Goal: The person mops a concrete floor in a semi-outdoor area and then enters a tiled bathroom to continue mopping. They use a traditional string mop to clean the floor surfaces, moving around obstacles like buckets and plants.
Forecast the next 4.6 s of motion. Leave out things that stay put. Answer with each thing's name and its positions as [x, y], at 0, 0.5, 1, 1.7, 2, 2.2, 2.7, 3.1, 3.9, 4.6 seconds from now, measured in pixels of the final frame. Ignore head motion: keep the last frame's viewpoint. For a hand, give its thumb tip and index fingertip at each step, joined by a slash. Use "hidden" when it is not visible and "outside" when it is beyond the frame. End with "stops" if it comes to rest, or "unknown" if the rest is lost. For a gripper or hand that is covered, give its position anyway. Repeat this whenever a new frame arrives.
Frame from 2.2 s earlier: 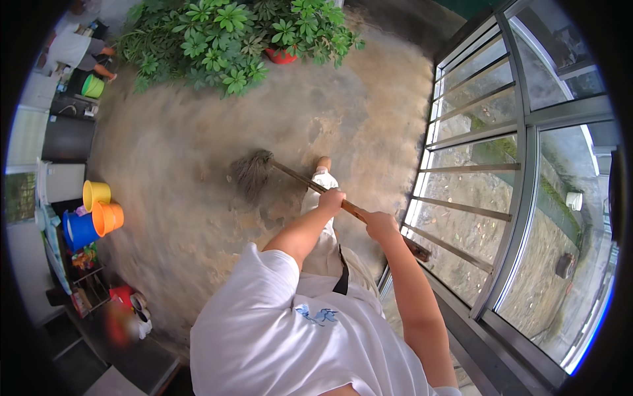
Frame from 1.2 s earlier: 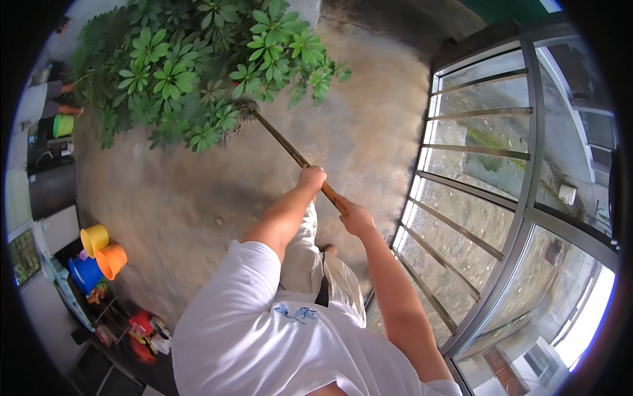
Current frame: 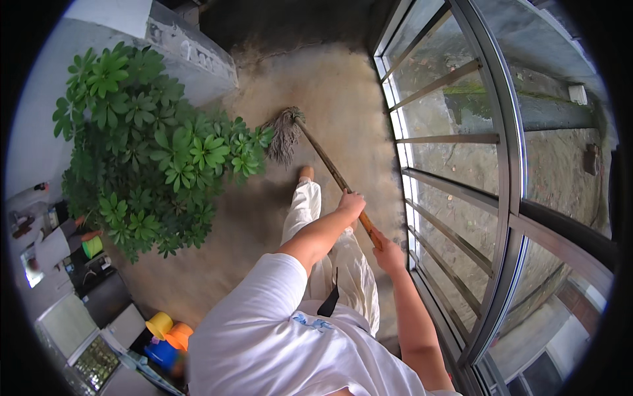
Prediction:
string mop with wooden handle: [321, 154] [282, 83] [284, 98] [376, 189] [375, 156] [369, 118] [348, 74] [339, 151] [319, 307] [330, 272]
left hand: [357, 207]/[358, 208] [301, 119]/[295, 111] [312, 135]/[302, 130] [371, 254]/[367, 253] [371, 228]/[367, 227] [372, 185]/[367, 184] [338, 108]/[334, 109] [318, 192]/[314, 189] [286, 285]/[281, 278] [288, 217]/[308, 223]
right hand: [376, 251]/[376, 229] [302, 155]/[309, 136] [304, 172]/[313, 147] [355, 297]/[372, 272] [357, 267]/[372, 242] [358, 216]/[373, 192] [321, 118]/[338, 111] [289, 222]/[311, 209] [281, 285]/[283, 281] [319, 231]/[316, 243]

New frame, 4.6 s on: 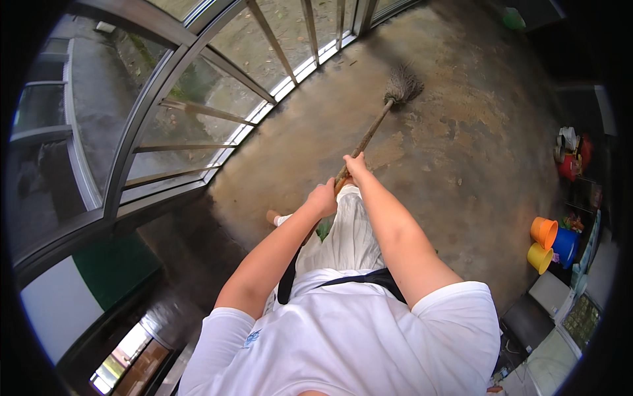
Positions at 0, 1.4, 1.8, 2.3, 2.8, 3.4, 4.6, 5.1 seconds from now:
string mop with wooden handle: [373, 130] [265, 161] [280, 158] [231, 223] [234, 238] [273, 223] [175, 274] [167, 290]
left hand: [331, 201]/[331, 180] [219, 243]/[220, 228] [246, 245]/[244, 224] [177, 279]/[180, 264] [176, 282]/[180, 268] [219, 263]/[226, 249] [160, 311]/[160, 303] [159, 320]/[160, 313]
right hand: [343, 159]/[361, 152] [238, 210]/[258, 191] [266, 208]/[281, 187] [201, 251]/[217, 240] [198, 257]/[218, 250] [245, 240]/[267, 234] [175, 289]/[183, 281] [176, 297]/[181, 291]

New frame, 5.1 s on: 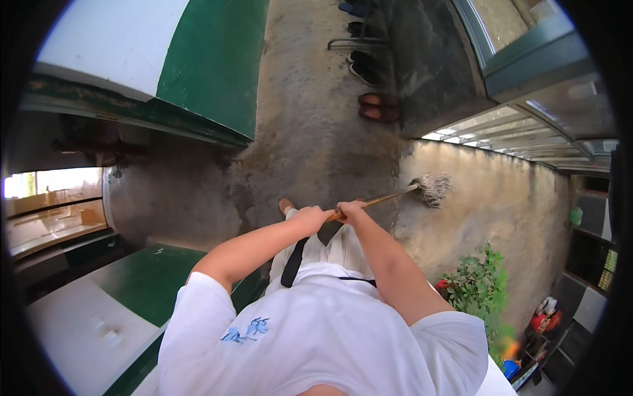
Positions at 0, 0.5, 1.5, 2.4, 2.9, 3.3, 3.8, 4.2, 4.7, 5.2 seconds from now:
string mop with wooden handle: [390, 196] [272, 167] [271, 81] [276, 8] outside outside outside outside outside outside
left hand: [316, 224]/[331, 214] [229, 243]/[230, 221] [283, 114]/[275, 105] [291, 32]/[282, 30] outside outside outside outside outside outside
right hand: [337, 206]/[347, 205] [244, 211]/[266, 193] [258, 124]/[261, 126] [272, 28]/[276, 34] outside outside outside outside outside outside

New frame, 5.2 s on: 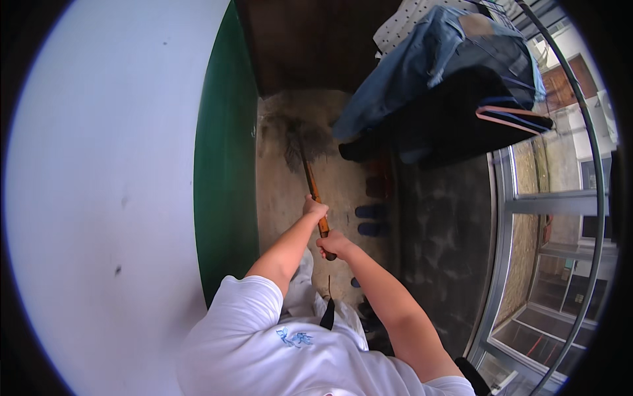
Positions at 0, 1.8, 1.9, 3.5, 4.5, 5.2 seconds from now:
string mop with wooden handle: [310, 176] [313, 254] [313, 249] [387, 365] [375, 323] [354, 385]
left hand: [324, 208]/[313, 198] [319, 273]/[318, 273] [317, 264]/[316, 264] [371, 385]/[367, 385] [365, 333]/[362, 335] [341, 385]/[338, 385]
right hand: [317, 243]/[321, 244] [336, 325]/[339, 322] [335, 316]/[338, 312] outside [367, 387]/[369, 384] outside

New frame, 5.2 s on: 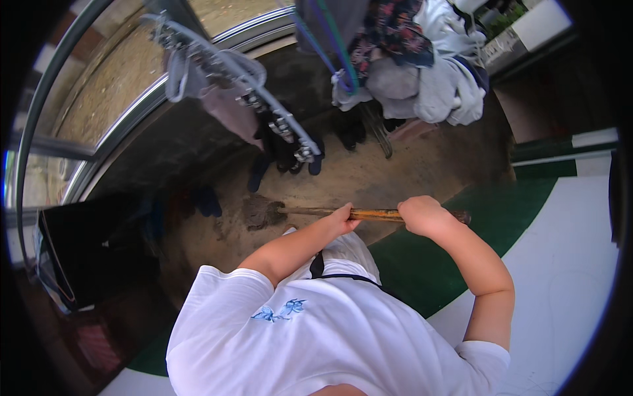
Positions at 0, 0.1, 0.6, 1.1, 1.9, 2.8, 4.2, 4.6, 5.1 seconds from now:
string mop with wooden handle: [321, 212] [341, 209] [389, 212] [312, 225] [274, 226] [361, 183] [412, 160] [409, 199] [442, 163]
left hand: [354, 205]/[357, 207] [373, 208]/[376, 210] [412, 224]/[412, 227] [321, 218]/[324, 220] [284, 226]/[277, 217] [380, 189]/[376, 183] [446, 147]/[440, 145] [426, 182]/[420, 180] [462, 137]/[458, 135]
right hand: [413, 220]/[409, 215] [433, 228]/[429, 224] [443, 267]/[445, 259] [342, 260]/[340, 251] [319, 221]/[302, 217] [403, 174]/[402, 174] [479, 131]/[461, 130] [453, 158]/[441, 166] [490, 112]/[479, 119]

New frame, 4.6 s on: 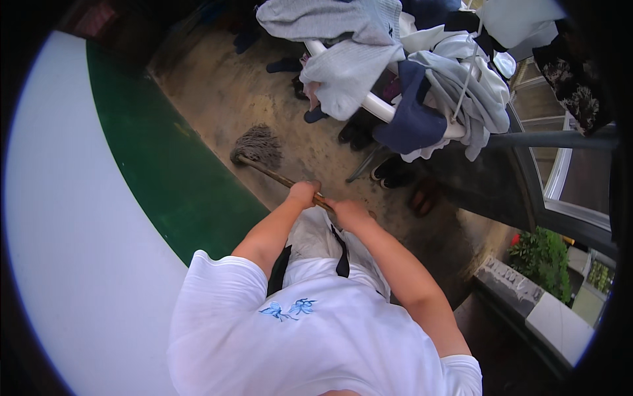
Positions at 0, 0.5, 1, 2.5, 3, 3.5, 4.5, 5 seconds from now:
string mop with wooden handle: [279, 178] [341, 214] [348, 219] [454, 294] [457, 315] [470, 347] [441, 365] [425, 374]
left hand: [313, 204]/[313, 197] [388, 241]/[389, 236] [379, 251]/[380, 246] [440, 308]/[443, 302] [441, 322]/[444, 316] [450, 354]/[452, 352] [419, 360]/[419, 360] [401, 370]/[399, 371]
right hand: [343, 215]/[328, 201] [430, 264]/[414, 248] [420, 278]/[407, 260] [468, 333]/[466, 323] [465, 346]/[463, 339] [456, 379]/[460, 372] [416, 388]/[422, 383] outside/[405, 395]

